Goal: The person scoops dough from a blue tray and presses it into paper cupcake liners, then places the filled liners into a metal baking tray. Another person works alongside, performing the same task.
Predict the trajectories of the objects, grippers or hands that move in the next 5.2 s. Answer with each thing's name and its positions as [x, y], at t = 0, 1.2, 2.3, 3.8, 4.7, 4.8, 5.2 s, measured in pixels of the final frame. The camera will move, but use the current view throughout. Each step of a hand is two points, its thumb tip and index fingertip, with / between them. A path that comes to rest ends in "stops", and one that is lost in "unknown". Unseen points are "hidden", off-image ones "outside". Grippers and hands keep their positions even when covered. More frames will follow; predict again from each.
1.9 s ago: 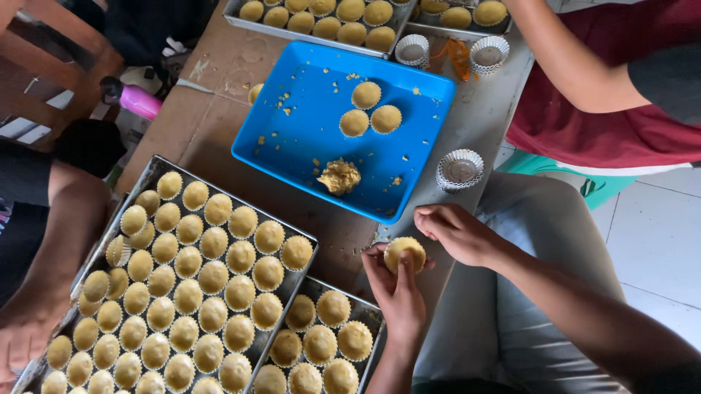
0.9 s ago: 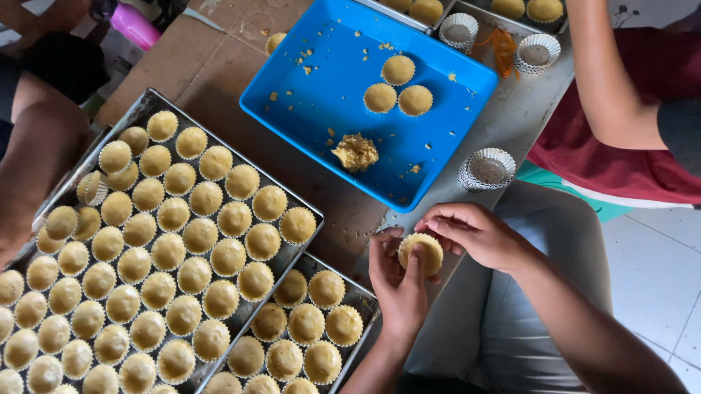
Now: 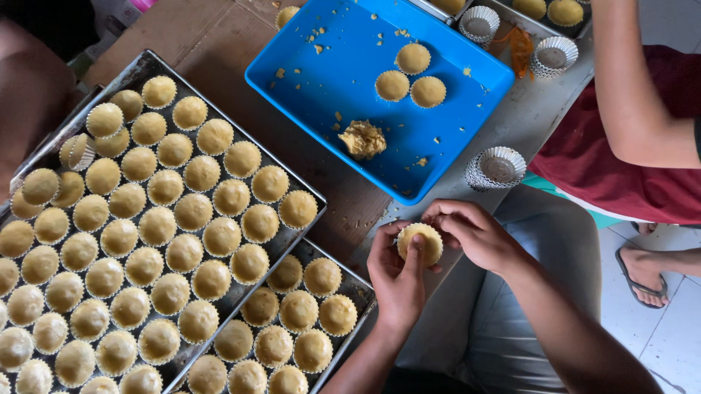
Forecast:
fluted metal tart mold lined with dough: [419, 244] [425, 247] [415, 241] [418, 231] [457, 84] stops
fluted metal tart mold: hidden hidden hidden hidden [502, 168] [500, 165] [467, 199]
left hand: [416, 236]/[411, 228] [422, 241]/[406, 237] [411, 241]/[402, 233] [383, 247]/[402, 228] [395, 244]/[410, 230] [403, 243]/[415, 232] [415, 249]/[412, 231]
right hand: [437, 218]/[424, 229] [439, 212]/[434, 227] [438, 197]/[420, 199] [414, 258]/[403, 206] [486, 155]/[494, 135] [495, 155]/[492, 153] [481, 177]/[473, 176]

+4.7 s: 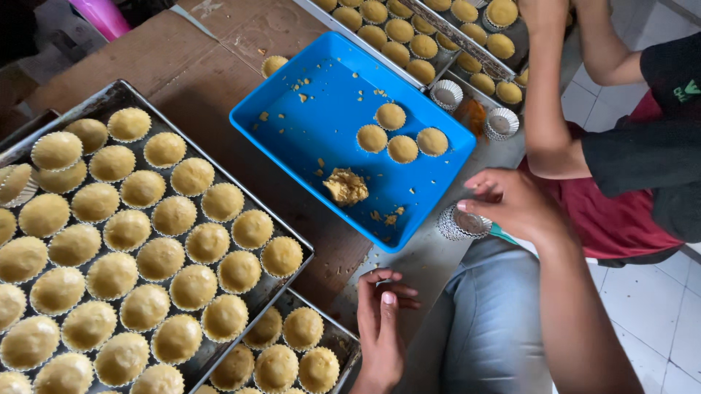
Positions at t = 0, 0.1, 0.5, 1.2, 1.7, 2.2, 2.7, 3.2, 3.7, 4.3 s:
fluted metal tart mold: [472, 220] [470, 217] [450, 250] [404, 291] [405, 291] [406, 290] [405, 291] [405, 292] [398, 281] [408, 291]
small piece of yellow dough: hidden hidden hidden hidden [376, 198] [405, 211] [390, 217] [396, 202] [392, 280] [407, 286]
left hand: [386, 293]/[395, 278] [394, 292]/[400, 279] [407, 298]/[398, 279] [396, 286]/[392, 286] [399, 288]/[391, 285] [400, 288]/[392, 285] [399, 289]/[392, 286] [400, 289]/[391, 287] [385, 288]/[394, 274] [404, 290]/[400, 286]
right hand: [459, 208]/[464, 190] [465, 208]/[463, 206] [462, 231]/[455, 229] [354, 202]/[342, 167] [366, 204]/[366, 204] [402, 219]/[390, 201] [394, 227]/[381, 202] [394, 209]/[389, 201] [402, 289]/[398, 280] [416, 289]/[410, 286]

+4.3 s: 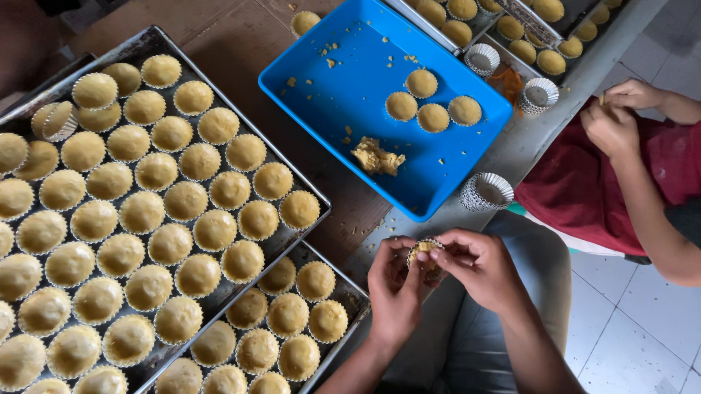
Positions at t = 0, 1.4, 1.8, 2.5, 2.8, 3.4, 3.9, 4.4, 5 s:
small piece of yellow dough: [424, 250] [428, 249] [432, 252] [429, 247] [428, 247] [434, 257] [435, 255] [435, 257] [433, 261]
left hand: [421, 252]/[417, 249] [421, 249]/[428, 257] [423, 251]/[428, 249] [422, 248]/[426, 241] [420, 252]/[428, 242] [421, 252]/[428, 244] [428, 251]/[429, 246] [429, 246]/[427, 238] [429, 250]/[429, 246]
right hand: [433, 254]/[427, 252] [432, 256]/[435, 252] [433, 253]/[431, 243] [425, 246]/[427, 242] [428, 247]/[428, 246] [428, 249]/[426, 242] [436, 250]/[433, 237] [444, 257]/[434, 245] [438, 255]/[438, 248]

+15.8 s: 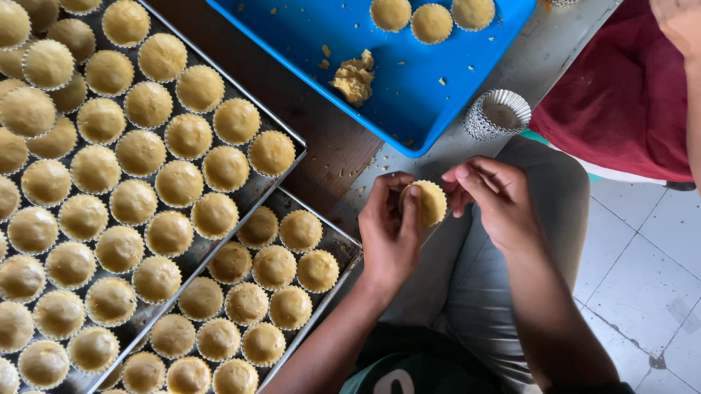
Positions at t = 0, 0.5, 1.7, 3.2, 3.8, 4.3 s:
fluted metal tart mold: [423, 204] [418, 200] [413, 202] [409, 198] [410, 201] [407, 195]
small piece of yellow dough: [424, 204] [418, 200] [413, 202] [409, 198] [410, 201] [407, 195]
left hand: [411, 187]/[414, 178] [412, 192]/[404, 183] [408, 192]/[413, 173] [394, 189]/[397, 171] [398, 193]/[391, 184] [402, 192]/[408, 174]
right hand: [457, 167]/[445, 174] [445, 174]/[441, 196] [441, 178]/[427, 188] [444, 183]/[431, 183] [432, 186]/[431, 181] [433, 196]/[421, 188]

